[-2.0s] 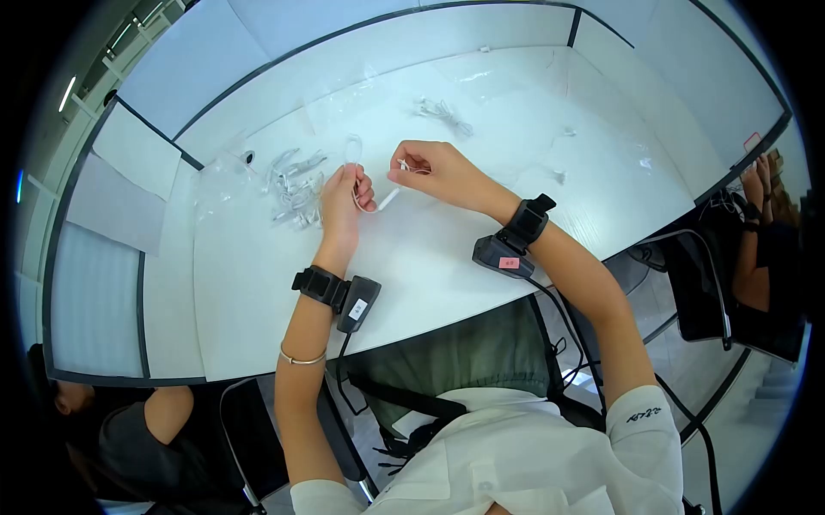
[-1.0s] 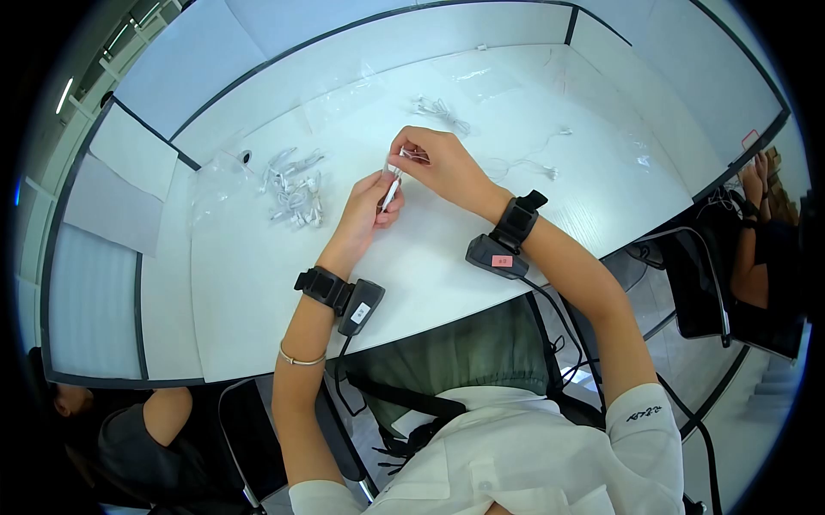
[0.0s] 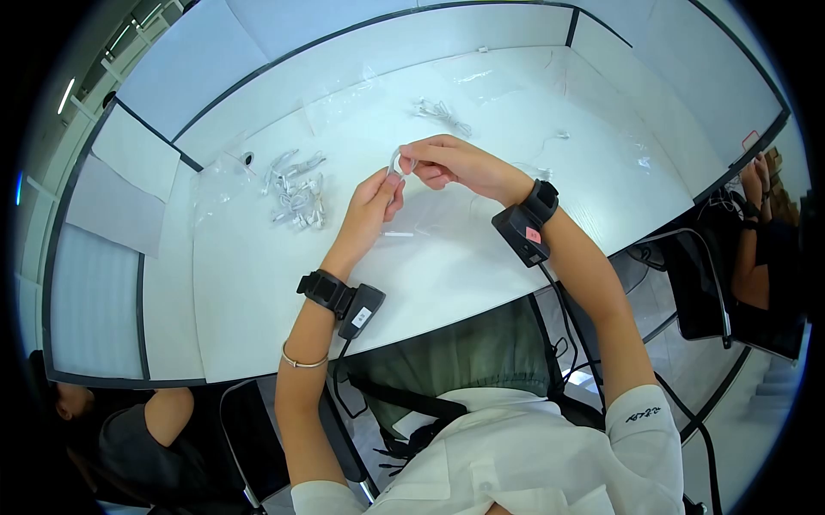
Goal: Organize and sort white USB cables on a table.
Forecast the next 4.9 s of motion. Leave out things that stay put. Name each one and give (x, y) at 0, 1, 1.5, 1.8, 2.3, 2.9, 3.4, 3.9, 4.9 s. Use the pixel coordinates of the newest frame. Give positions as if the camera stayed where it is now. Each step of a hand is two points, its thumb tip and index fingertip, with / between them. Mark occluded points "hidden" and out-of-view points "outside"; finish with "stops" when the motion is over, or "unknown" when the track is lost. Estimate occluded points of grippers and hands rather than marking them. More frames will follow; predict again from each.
white earphone cable: (396, 167) (397, 168) (403, 149) (404, 147) (403, 148) (395, 160) (392, 171) (391, 160) (410, 160)
left hand: (395, 172)/(400, 194) (384, 163)/(388, 187) (383, 166)/(396, 183) (385, 163)/(399, 167) (382, 174)/(391, 166) (388, 172)/(386, 162) (394, 181)/(396, 180) (380, 168)/(384, 170) (403, 176)/(411, 192)
right hand: (407, 147)/(418, 176) (411, 122)/(439, 149) (425, 108)/(453, 133) (426, 110)/(451, 136) (427, 110)/(452, 138) (413, 127)/(439, 153) (398, 146)/(424, 171) (408, 133)/(439, 159) (424, 115)/(446, 139)

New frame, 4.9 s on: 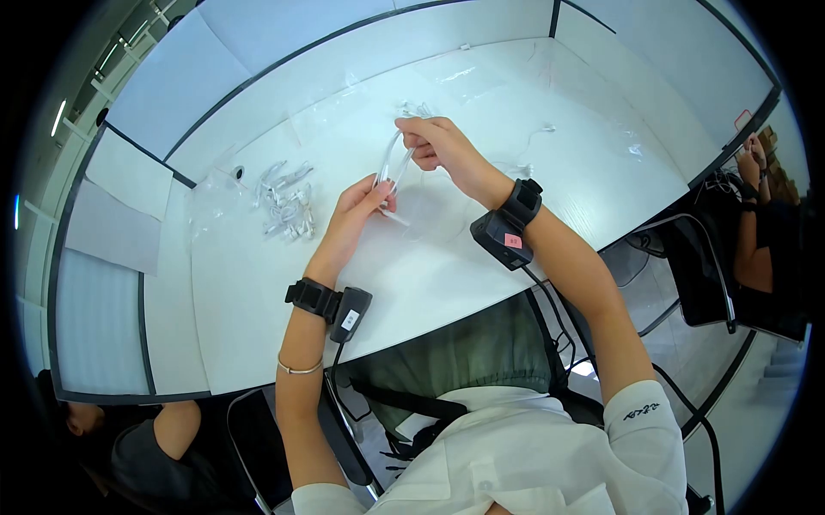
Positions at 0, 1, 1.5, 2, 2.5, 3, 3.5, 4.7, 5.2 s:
white earphone cable: (391, 165) (398, 172) (392, 185) (397, 173) (399, 169) (394, 172) (347, 167) (354, 173) (364, 170)
left hand: (384, 181)/(395, 197) (395, 190)/(400, 190) (388, 203)/(404, 196) (391, 198)/(404, 194) (396, 179)/(408, 198) (389, 177)/(397, 200) (348, 169)/(355, 186) (351, 172)/(362, 192) (360, 170)/(375, 192)
right hand: (400, 119)/(425, 141) (399, 146)/(419, 159) (381, 164)/(406, 180) (391, 147)/(412, 162) (391, 148)/(418, 162) (383, 145)/(407, 164) (373, 167)/(377, 158) (377, 183)/(373, 171) (375, 173)/(370, 162)

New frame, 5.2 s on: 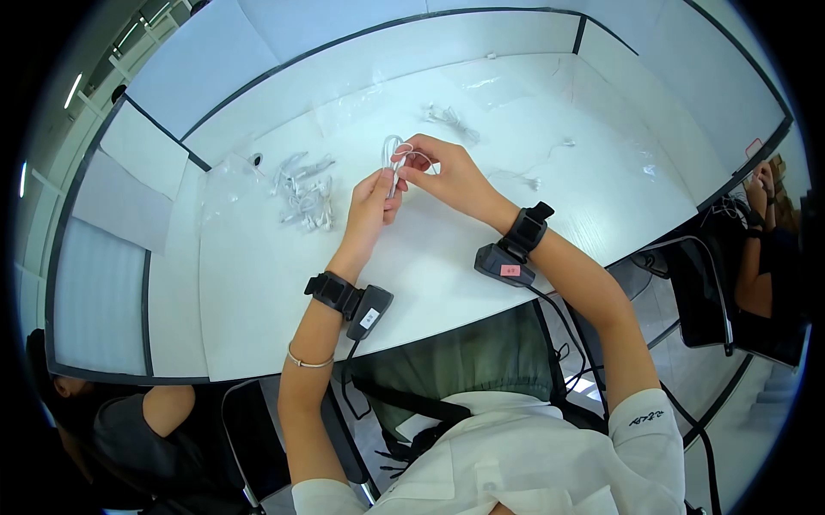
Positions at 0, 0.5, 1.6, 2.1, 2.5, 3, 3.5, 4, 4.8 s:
white earphone cable: (392, 167) (394, 169) (373, 166) (396, 167) (378, 160) (428, 201) (416, 203) (394, 174) (381, 164)
left hand: (388, 167)/(401, 190) (386, 168)/(385, 195) (369, 169)/(374, 195) (392, 170)/(394, 198) (370, 161)/(371, 189) (415, 201)/(393, 224) (413, 209)/(405, 228) (390, 172)/(380, 199) (367, 154)/(366, 194)
right hand: (404, 171)/(399, 160) (414, 158)/(415, 144) (440, 154)/(433, 124) (414, 156)/(414, 147) (421, 146)/(427, 174) (426, 168)/(438, 186) (408, 185)/(422, 184) (408, 169)/(417, 169) (406, 170)/(406, 172)

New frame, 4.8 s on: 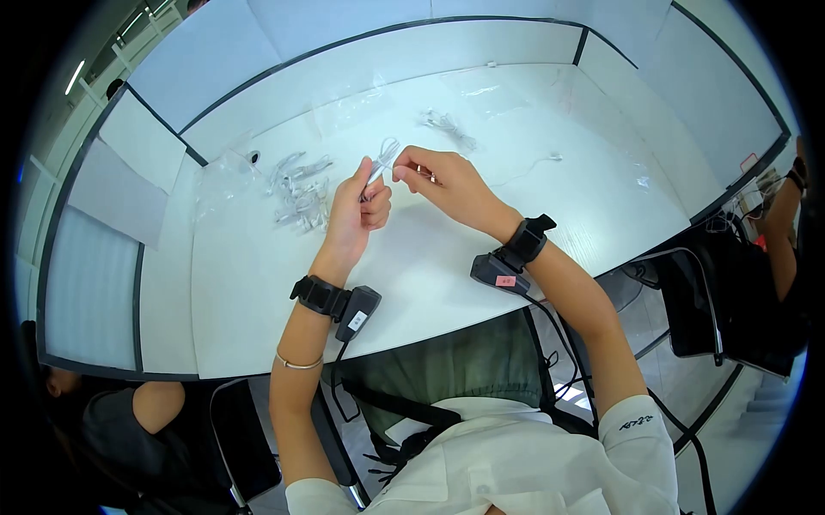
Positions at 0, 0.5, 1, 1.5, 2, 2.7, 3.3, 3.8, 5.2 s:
white earphone cable: (379, 167) (387, 167) (413, 181) (366, 163) (359, 162) (419, 203) (416, 209) (405, 189) (393, 174)
left hand: (366, 157)/(363, 197) (376, 159)/(366, 200) (403, 179)/(390, 210) (354, 155)/(354, 196) (346, 156)/(350, 194) (412, 192)/(384, 222) (409, 207)/(384, 231) (399, 193)/(384, 215) (383, 161)/(372, 204)
right hand: (404, 174)/(404, 176) (402, 175)/(406, 175) (420, 150)/(426, 155) (420, 158)/(431, 174) (404, 185)/(413, 202) (426, 185)/(431, 193) (425, 183)/(431, 185) (413, 179)/(417, 179) (412, 179)/(418, 177)

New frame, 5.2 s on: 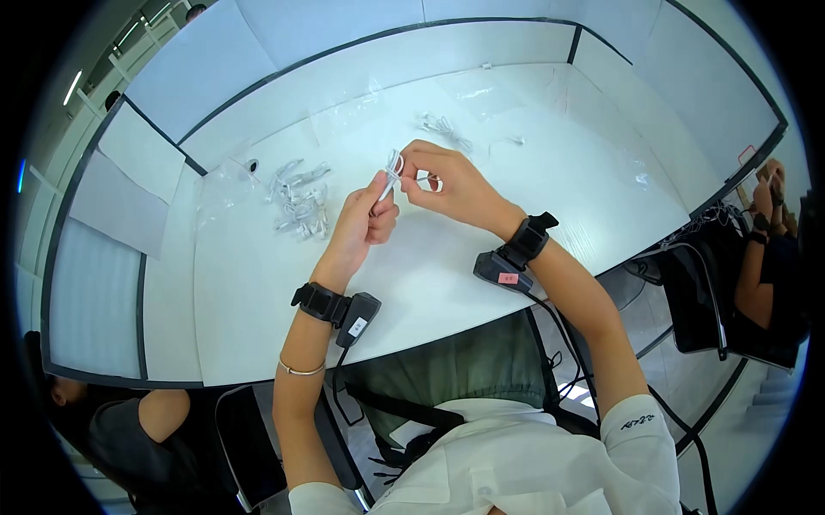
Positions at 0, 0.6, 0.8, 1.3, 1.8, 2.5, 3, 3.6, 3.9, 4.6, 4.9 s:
white earphone cable: (389, 180) (381, 178) (388, 189) (422, 218) (405, 197) (378, 175) (390, 179) (425, 224) (415, 206) (413, 198) (397, 192)
left hand: (379, 168)/(369, 211) (362, 167)/(359, 210) (370, 174)/(361, 217) (417, 209)/(383, 236) (399, 192)/(374, 227) (364, 168)/(364, 205) (378, 169)/(367, 212) (425, 223)/(390, 244) (416, 213)/(396, 239) (408, 198)/(383, 221) (393, 179)/(383, 210)
right hand: (408, 185)/(415, 183) (402, 180)/(402, 185) (404, 186)/(405, 195) (411, 197)/(419, 205) (411, 186)/(415, 187) (402, 195)/(409, 188) (404, 186)/(414, 179) (426, 209)/(418, 201) (421, 200)/(409, 196) (418, 184)/(408, 179) (416, 193)/(402, 188)

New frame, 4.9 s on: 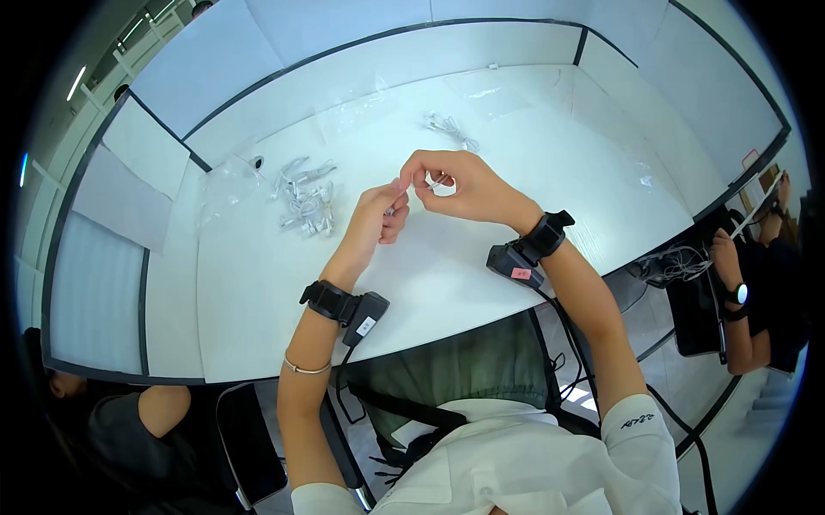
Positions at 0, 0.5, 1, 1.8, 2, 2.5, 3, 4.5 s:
white earphone cable: (405, 191) (391, 172) (392, 172) (354, 160) (338, 156) (353, 159) (391, 169) (391, 179)
left hand: (400, 177)/(391, 208) (380, 162)/(372, 202) (378, 162)/(372, 202) (348, 161)/(349, 194) (331, 162)/(342, 194) (343, 166)/(357, 192) (382, 172)/(390, 193) (376, 169)/(372, 214)
right hand: (424, 191)/(410, 186) (411, 201)/(405, 190) (407, 173)/(402, 195) (408, 214)/(405, 210) (413, 219)/(422, 216) (437, 149)/(433, 147) (399, 186)/(399, 189) (401, 186)/(394, 179)

